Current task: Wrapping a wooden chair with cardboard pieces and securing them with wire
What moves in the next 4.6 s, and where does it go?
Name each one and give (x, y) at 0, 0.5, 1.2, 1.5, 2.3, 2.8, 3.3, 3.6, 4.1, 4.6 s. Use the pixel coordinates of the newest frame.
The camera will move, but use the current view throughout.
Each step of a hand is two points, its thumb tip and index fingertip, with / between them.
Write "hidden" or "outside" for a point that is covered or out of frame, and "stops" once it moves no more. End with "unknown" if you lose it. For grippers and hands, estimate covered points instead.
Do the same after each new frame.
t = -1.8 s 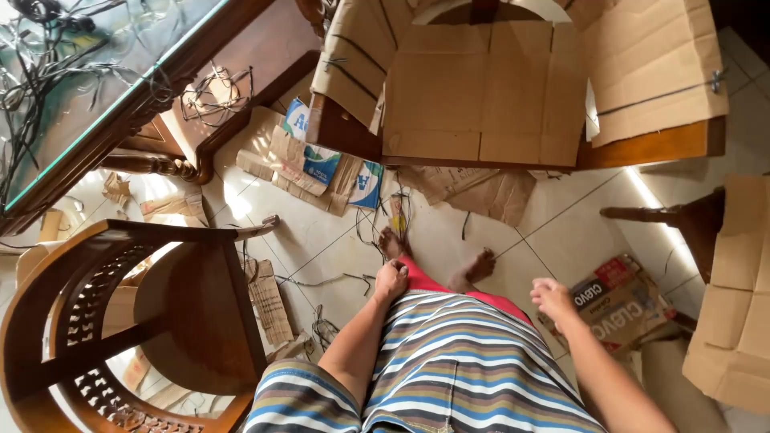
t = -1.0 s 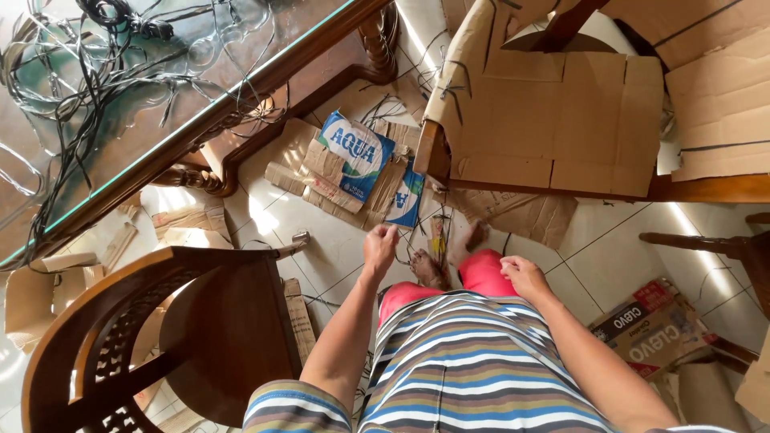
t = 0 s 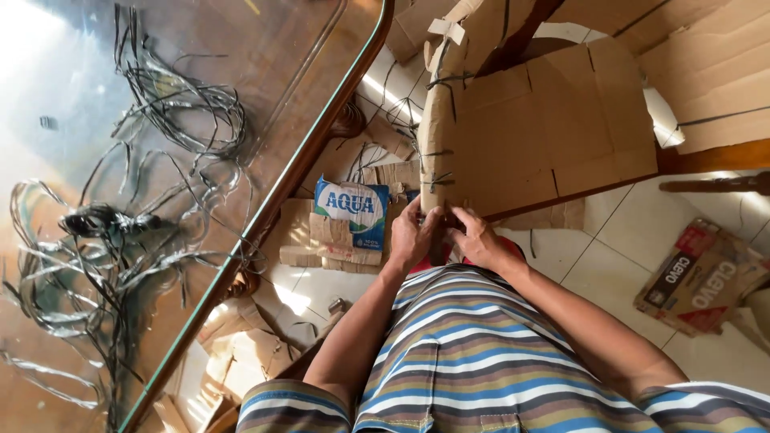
short black plastic tie strand: hidden hidden hidden hidden hidden (192, 92) (248, 46) (332, 92) (369, 144) (317, 126)
left hand: (444, 209)/(429, 193) (441, 212)/(424, 199) (441, 213)/(436, 203) (443, 204)/(435, 207) (229, 123)/(198, 115) (199, 117)/(203, 117) (232, 87)/(243, 85) (320, 108)/(329, 106) (331, 106)/(341, 109) (270, 89)/(279, 98)
right hand: (444, 231)/(446, 210) (440, 225)/(444, 208) (441, 235)/(437, 221) (447, 232)/(446, 230) (452, 219)/(454, 221) (450, 214)/(451, 217) (406, 174)/(399, 167) (329, 161)/(327, 151) (426, 204)/(417, 224) (365, 184)/(363, 198)

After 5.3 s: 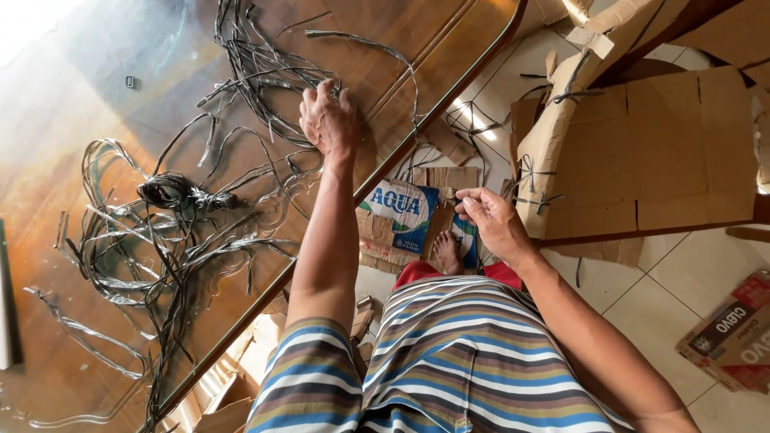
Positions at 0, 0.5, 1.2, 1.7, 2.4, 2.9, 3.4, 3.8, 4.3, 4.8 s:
long black plastic tie strand with frayed end: (295, 87) (279, 16) (472, 67) (583, 160) (700, 173) (763, 211) (706, 261) outside outside outside
left hand: (345, 93)/(332, 84) (305, 26)/(304, 23) (486, 84)/(475, 86) (593, 103)/(587, 116) (717, 88)/(708, 81) (769, 136)/(757, 138) (616, 150)/(609, 150) (645, 209)/(631, 195) outside outside
right hand: (465, 199)/(456, 193) (479, 206)/(467, 204) (506, 178)/(559, 95) (588, 210)/(579, 211) (736, 250)/(713, 262) outside outside outside outside outside

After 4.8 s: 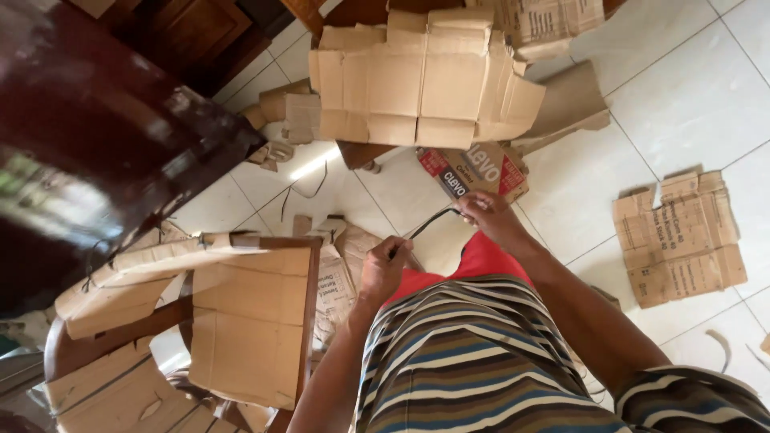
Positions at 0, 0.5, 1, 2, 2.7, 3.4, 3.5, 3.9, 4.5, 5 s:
long black plastic tie strand with frayed end: (427, 224) (431, 228) (452, 223) (412, 314) (334, 357) (267, 394) (258, 402) outside (202, 418) outside
creased rectangular cardboard piece: (547, 19) (547, 19) outside (343, 234) (271, 342) (189, 350) (179, 354) (145, 368) (80, 319) (78, 328)
left hand: (409, 245)/(412, 252) (434, 244)/(440, 249) (455, 239)/(461, 246) (343, 286)/(349, 280) (299, 365)/(311, 349) (222, 390)/(241, 396) (208, 399)/(225, 407) (149, 427)/outside (198, 406)/(209, 399) outside/(213, 428)
right hand: (462, 207)/(459, 210) (561, 73)/(557, 74) (575, 18)/(575, 14) (381, 314)/(355, 295) (266, 355)/(251, 321) (187, 336)/(165, 312) (179, 343)/(159, 316) (158, 362)/(147, 331) (85, 323)/(46, 325) (59, 320)/(18, 334)

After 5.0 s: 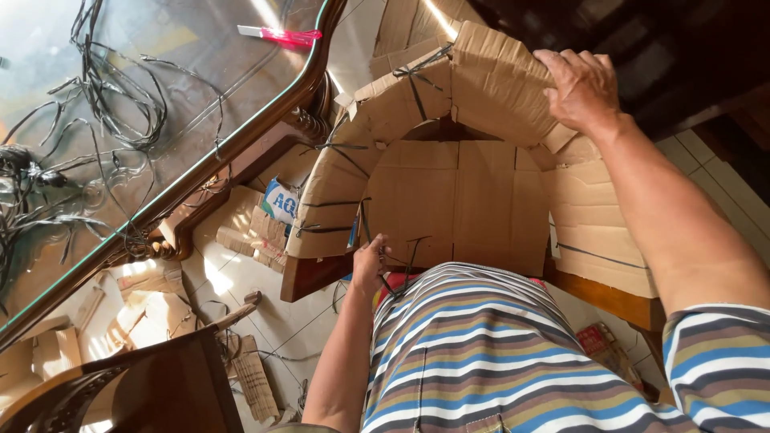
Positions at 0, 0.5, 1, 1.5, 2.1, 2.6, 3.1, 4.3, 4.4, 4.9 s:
long black plastic tie strand with frayed end: (372, 247) (377, 249) (369, 270) (371, 262) (414, 167) (483, 62) (498, 79) (514, 299) (516, 319) (505, 327)
creased rectangular cardboard piece: (503, 84) (475, 82) (455, 91) (463, 97) (460, 102) (463, 97) (471, 92) (467, 84) (467, 81) (447, 86)
left hand: (381, 238)/(387, 239) (386, 236)/(389, 237) (377, 257)/(379, 258) (380, 256)/(380, 259) (411, 180)/(406, 196) (454, 81)/(455, 83) (464, 100)/(453, 52) (452, 85)/(454, 55) (451, 86)/(456, 51) (419, 93)/(427, 50)
right hand: (547, 93)/(538, 52) (532, 70)/(503, 35) (515, 64)/(472, 48) (501, 79)/(483, 42) (470, 78)/(491, 49) (484, 66)/(487, 34) (554, 45)/(535, 56) (603, 296)/(587, 288) (607, 321)/(592, 312) (582, 327)/(569, 320)

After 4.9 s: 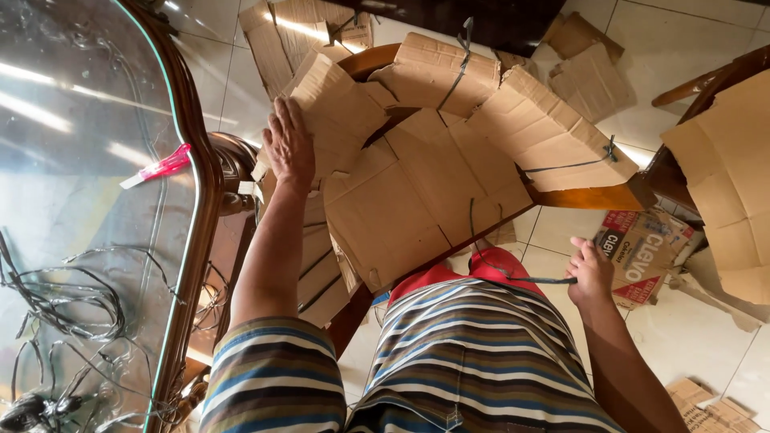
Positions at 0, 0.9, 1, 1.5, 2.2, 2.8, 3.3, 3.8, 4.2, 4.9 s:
long black plastic tie strand with frayed end: (523, 280) (517, 278) (518, 278) (518, 280) (515, 281) (499, 282) (494, 279) (487, 279) (484, 275) (478, 222)
creased rectangular cardboard piece: (327, 117) (324, 125) (326, 121) (328, 121) (362, 170) (401, 222) (415, 235) (411, 240) (411, 231) (407, 231)
left hand: (309, 138)/(287, 101) (299, 149)/(281, 113) (289, 145)/(284, 107) (304, 142)/(278, 110) (333, 181)/(321, 160) (378, 231)/(371, 220) (391, 249)/(384, 232) (397, 243)/(397, 258) (370, 244)/(379, 249) (383, 244)/(370, 246)
right hand: (590, 240)/(576, 239) (559, 225)/(544, 227) (553, 223)/(540, 226) (553, 227)/(541, 230) (551, 231)/(537, 231) (528, 225)/(516, 227) (517, 220)/(507, 224) (497, 219)/(496, 223) (476, 216)/(477, 226) (461, 226)/(458, 224)

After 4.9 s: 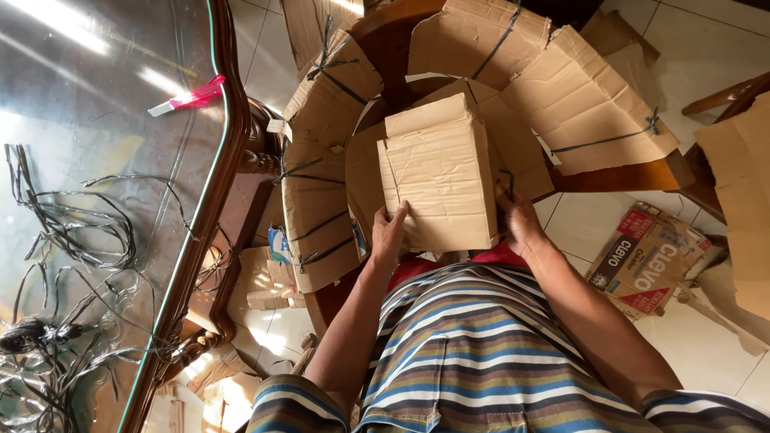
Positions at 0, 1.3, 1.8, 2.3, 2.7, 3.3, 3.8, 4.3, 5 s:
long black plastic tie strand with frayed end: (508, 183) hidden (609, 310) (644, 310) (673, 311) (719, 311) (592, 318) (571, 335) (522, 337)
creased rectangular cardboard piece: (438, 178) (517, 278) (550, 291) (558, 304) (597, 302) outside outside stops
left hand: (407, 200)/(390, 206) (506, 312)/(500, 311) (514, 320)/(513, 318) (521, 329)/(505, 324) (517, 322)/(503, 319) (488, 333)/(476, 329) (596, 356)/(584, 336) (569, 353)/(568, 352) (516, 329)/(515, 332)
right hand: (490, 185)/(486, 185) (546, 292)/(542, 287) (587, 308)/(578, 308) (601, 323)/(594, 322) (634, 321)/(623, 323) outside/(763, 267) (596, 292)/(567, 293) (587, 302)/(564, 301) (544, 351)/(544, 364)

